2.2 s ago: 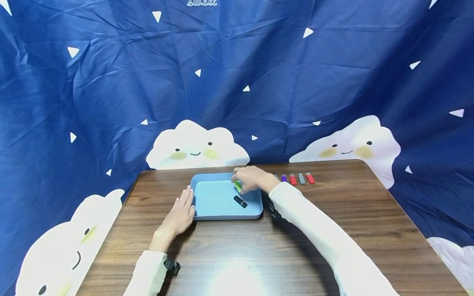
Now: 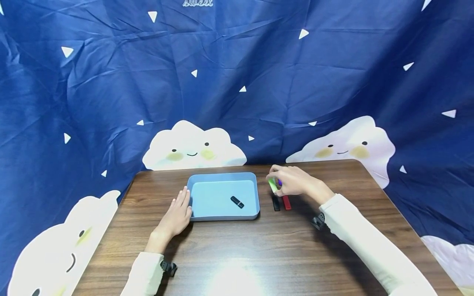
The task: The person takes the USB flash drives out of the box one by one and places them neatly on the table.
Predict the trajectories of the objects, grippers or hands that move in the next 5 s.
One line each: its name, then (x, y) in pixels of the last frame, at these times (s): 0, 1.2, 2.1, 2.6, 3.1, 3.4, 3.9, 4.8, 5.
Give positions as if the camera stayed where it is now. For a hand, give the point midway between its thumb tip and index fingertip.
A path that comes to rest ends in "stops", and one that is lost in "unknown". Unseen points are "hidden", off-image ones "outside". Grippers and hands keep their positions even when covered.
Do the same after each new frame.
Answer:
green USB flash drive: (273, 187) (295, 192) (296, 199) stops
right hand: (277, 186) (299, 192) (300, 200) (299, 201) (298, 199) (294, 194) (281, 189) (256, 184) (251, 186)

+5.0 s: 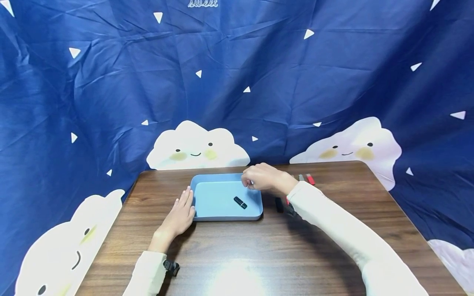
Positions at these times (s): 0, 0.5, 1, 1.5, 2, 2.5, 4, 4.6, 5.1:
black USB flash drive: (241, 202) (241, 202) (240, 202) (241, 200) (242, 199) (240, 197) (237, 194) (242, 192) (252, 189)
right hand: (255, 187) (246, 194) (242, 201) (242, 200) (247, 199) (245, 190) (241, 197) (245, 194) (255, 190)

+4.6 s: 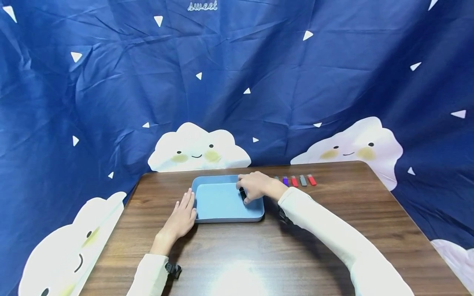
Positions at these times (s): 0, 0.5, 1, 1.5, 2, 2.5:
black USB flash drive: (243, 193) (253, 190) (268, 188) (282, 189) (296, 191) (306, 196)
right hand: (246, 196) (256, 191) (270, 188) (285, 189) (298, 191) (309, 196)

